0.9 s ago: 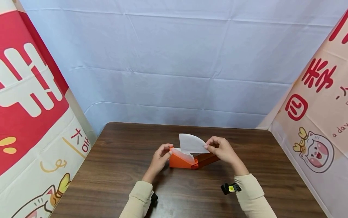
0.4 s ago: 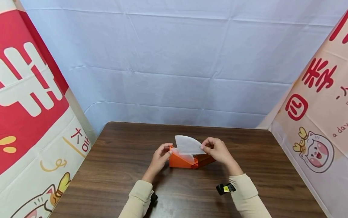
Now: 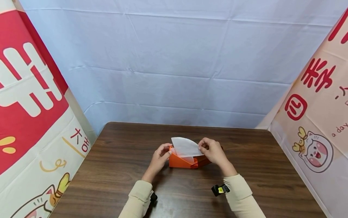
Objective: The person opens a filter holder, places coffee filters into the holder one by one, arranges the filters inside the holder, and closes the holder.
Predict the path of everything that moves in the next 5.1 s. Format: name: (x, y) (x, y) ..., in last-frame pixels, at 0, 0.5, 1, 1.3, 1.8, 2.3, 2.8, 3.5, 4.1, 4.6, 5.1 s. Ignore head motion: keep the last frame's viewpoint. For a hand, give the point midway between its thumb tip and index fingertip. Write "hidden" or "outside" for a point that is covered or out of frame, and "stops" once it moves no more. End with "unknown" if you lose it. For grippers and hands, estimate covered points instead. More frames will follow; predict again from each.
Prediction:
right hand: (202, 147) (199, 149) (198, 151) (197, 154) (197, 156) (197, 158) (198, 159) (197, 156) (205, 152) (211, 150) (220, 149)

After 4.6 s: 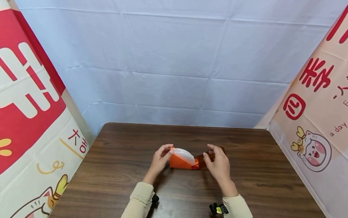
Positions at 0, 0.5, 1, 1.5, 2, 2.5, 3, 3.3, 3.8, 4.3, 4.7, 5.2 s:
translucent brown hinged lid of the filter holder: (209, 157) (209, 157) (211, 156) (211, 156) (210, 157) (208, 156) (204, 154) (202, 153) (195, 153) (188, 152) (184, 154) hidden
right hand: (210, 150) (219, 149) (223, 148) (222, 149) (222, 149) (219, 150) (212, 151) (208, 153) (201, 153) (194, 154) (190, 155) unknown

